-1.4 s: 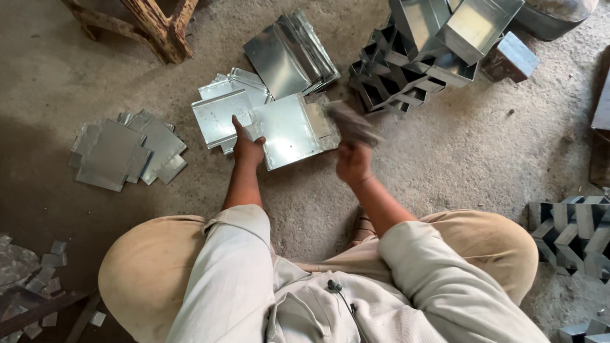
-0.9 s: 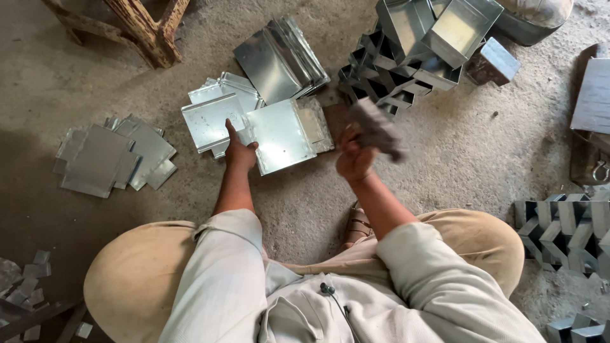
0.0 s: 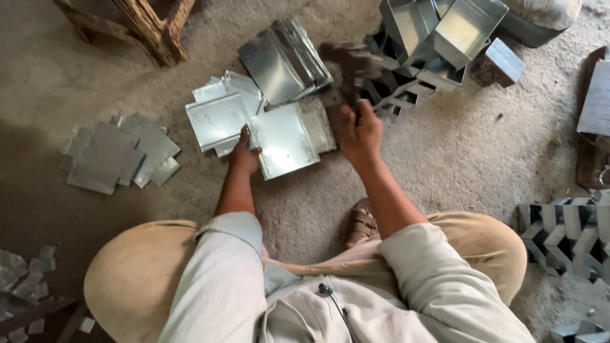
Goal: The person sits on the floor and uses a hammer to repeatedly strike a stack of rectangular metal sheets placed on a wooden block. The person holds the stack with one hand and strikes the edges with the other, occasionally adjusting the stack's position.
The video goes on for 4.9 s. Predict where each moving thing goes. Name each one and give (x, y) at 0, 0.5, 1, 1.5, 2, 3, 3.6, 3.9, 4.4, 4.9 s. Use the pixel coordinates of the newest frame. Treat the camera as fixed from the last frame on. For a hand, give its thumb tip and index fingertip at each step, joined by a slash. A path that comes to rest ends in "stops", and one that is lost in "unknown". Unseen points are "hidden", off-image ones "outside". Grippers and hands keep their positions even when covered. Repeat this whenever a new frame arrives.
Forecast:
hammer: (351, 78) (335, 97) (326, 103) (319, 115) (313, 130) (329, 111) (312, 122) (338, 83) (307, 101) (330, 122)
notched metal sheet: (284, 140) (283, 140) (283, 142) (282, 141) (282, 139) (284, 141) (284, 141) (284, 142) (279, 144) (268, 139)
left hand: (259, 150)/(244, 126) (257, 146)/(251, 129) (266, 156)/(249, 131) (265, 156)/(249, 132) (267, 154)/(250, 130) (267, 158)/(250, 134) (269, 158)/(251, 133) (269, 159)/(252, 133) (265, 162)/(248, 136) (233, 143)/(227, 141)
right hand: (348, 114)/(349, 119) (337, 126)/(342, 129) (333, 129)/(337, 129) (328, 140)/(333, 132) (324, 141)/(331, 134) (327, 135)/(334, 124) (322, 138)/(327, 125) (330, 117)/(336, 109) (319, 138)/(323, 127) (326, 137)/(332, 139)

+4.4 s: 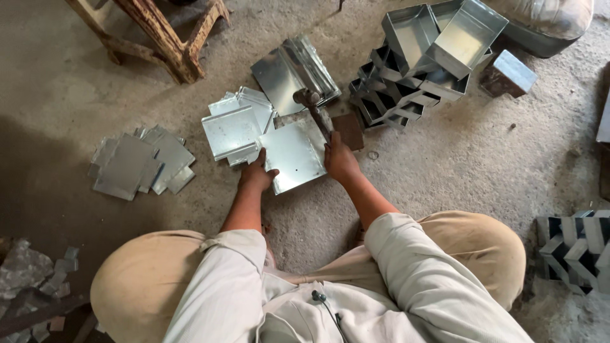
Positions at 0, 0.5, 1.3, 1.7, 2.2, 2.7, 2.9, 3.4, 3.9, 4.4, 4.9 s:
hammer: (315, 114) (339, 134) (337, 134) (338, 134) (329, 131) (321, 128) (321, 128) (330, 137) (364, 95) (340, 120) (401, 123)
notched metal sheet: (293, 156) (282, 152) (152, 159) stops
notched metal sheet: (232, 132) (232, 132) (232, 132) (232, 132) (232, 132) (226, 120) (219, 121) (242, 112) (255, 134) (251, 128) (254, 129)
left hand: (277, 173)/(262, 148) (247, 154)/(242, 153) (187, 174)/(186, 176) (222, 158)/(220, 161) (245, 158)/(250, 165) (242, 148)/(248, 150) (233, 147)/(232, 149) (231, 129)/(220, 121) (252, 141)/(244, 144) (253, 140)/(242, 140) (256, 138)/(245, 138)
right hand: (327, 149)/(331, 138) (335, 149)/(342, 151) (341, 156)/(351, 141) (336, 147)/(345, 131) (322, 140)/(329, 127) (338, 147)/(341, 139) (336, 148)/(341, 139) (331, 163)/(333, 160) (350, 126)/(350, 123) (334, 150)/(337, 142) (354, 138)/(355, 133)

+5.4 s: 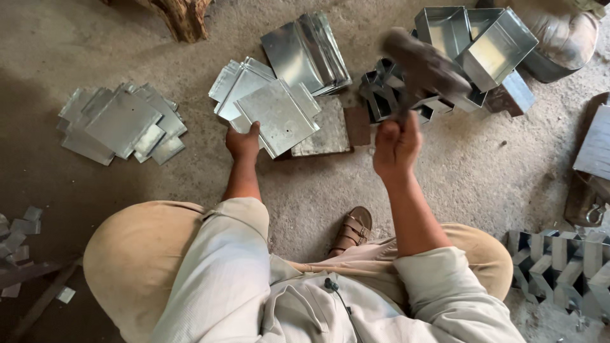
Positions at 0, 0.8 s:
hammer: (415, 86) (330, 139)
right hand: (384, 127)/(380, 131) (340, 155)/(344, 154)

